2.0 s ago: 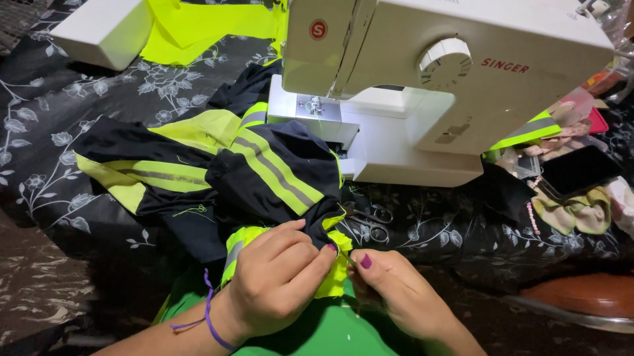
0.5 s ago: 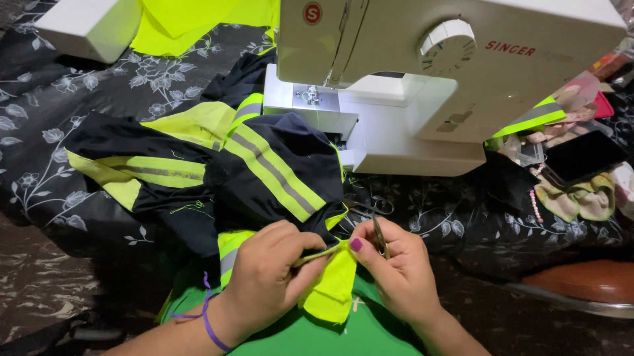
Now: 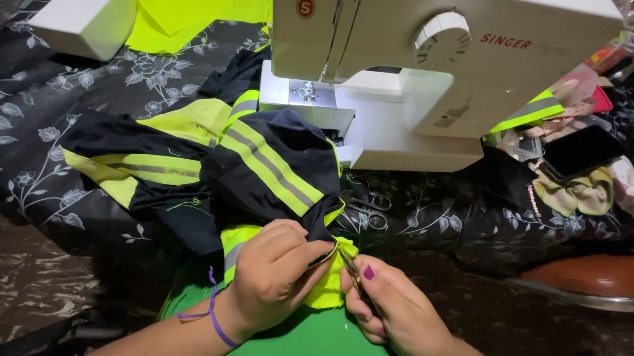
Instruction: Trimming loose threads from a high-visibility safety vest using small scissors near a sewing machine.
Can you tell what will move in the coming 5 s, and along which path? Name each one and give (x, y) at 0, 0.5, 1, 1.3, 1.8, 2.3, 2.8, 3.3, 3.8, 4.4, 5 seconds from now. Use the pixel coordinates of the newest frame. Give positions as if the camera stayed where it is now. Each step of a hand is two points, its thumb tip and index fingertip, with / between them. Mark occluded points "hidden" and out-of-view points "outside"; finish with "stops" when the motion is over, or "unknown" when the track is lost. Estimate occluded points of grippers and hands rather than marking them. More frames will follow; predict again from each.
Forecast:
black and neon yellow safety vest: (244, 182) (241, 184) (240, 183) (237, 184) (235, 185) (235, 185) (231, 186) (233, 187) (236, 187) stops
small gold thread snips: (357, 276) (355, 276) (353, 273) (354, 272) (361, 267) (355, 272) (353, 271) (354, 270) (372, 251) (378, 249) (358, 282)
left hand: (331, 256)/(328, 247) (331, 262)/(330, 252) (332, 264)/(332, 254) (327, 263)/(328, 253) (323, 265)/(328, 255) (322, 267)/(325, 257) (317, 262)/(319, 260) (317, 275)/(326, 264) (323, 273)/(323, 265) (303, 251)/(297, 256) (322, 260)/(309, 268)
right hand: (360, 263)/(341, 287) (359, 262)/(342, 287) (356, 259)/(344, 285) (357, 261)/(348, 289) (366, 249)/(350, 272) (356, 257)/(345, 287) (355, 255)/(346, 285) (354, 251)/(345, 279) (340, 256)/(341, 254) (354, 248)/(354, 254) (361, 258)/(342, 284)

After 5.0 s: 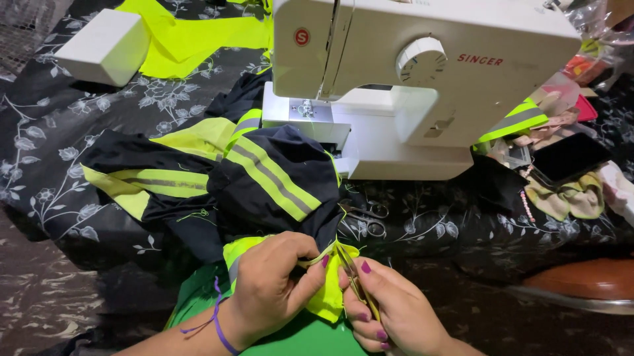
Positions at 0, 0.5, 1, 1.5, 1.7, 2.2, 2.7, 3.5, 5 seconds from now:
small gold thread snips: (359, 282) (360, 274) (368, 270) (357, 281) (356, 280) (354, 281) (367, 263) (371, 240) (354, 272)
left hand: (323, 257)/(311, 265) (330, 266)/(319, 269) (332, 274)/(325, 278) (325, 256)/(325, 246) (323, 254)/(323, 247) (322, 255)/(323, 248) (333, 272)/(332, 270) (307, 241)/(307, 249) (331, 255)/(333, 254)
right hand: (360, 259)/(343, 284) (364, 256)/(340, 275) (365, 252)/(357, 268) (359, 260)/(342, 282) (358, 260)/(341, 281) (355, 258)/(338, 281) (366, 245)/(349, 263) (349, 243)/(352, 253) (356, 250)/(343, 275)

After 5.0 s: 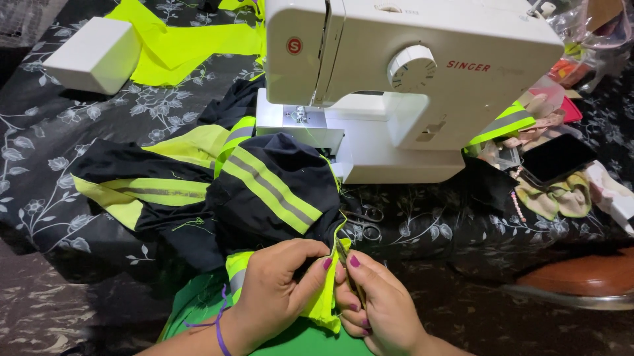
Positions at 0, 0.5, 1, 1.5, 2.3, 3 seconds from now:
black and neon yellow safety vest: (245, 202) (243, 204) (243, 203) (245, 204) (221, 204) (154, 209)
small gold thread snips: (351, 276) (352, 279) (352, 278) (369, 263) (248, 228) (229, 174)
left hand: (327, 260)/(329, 259) (321, 259)/(324, 251) (320, 257)/(322, 249) (323, 262)/(324, 259) (149, 154)/(166, 149) (19, 202)/(2, 197)
right hand: (352, 254)/(340, 279) (353, 260)/(338, 284) (354, 259)/(337, 285) (367, 247)/(356, 267) (242, 246)/(251, 217) (206, 186)/(245, 151)

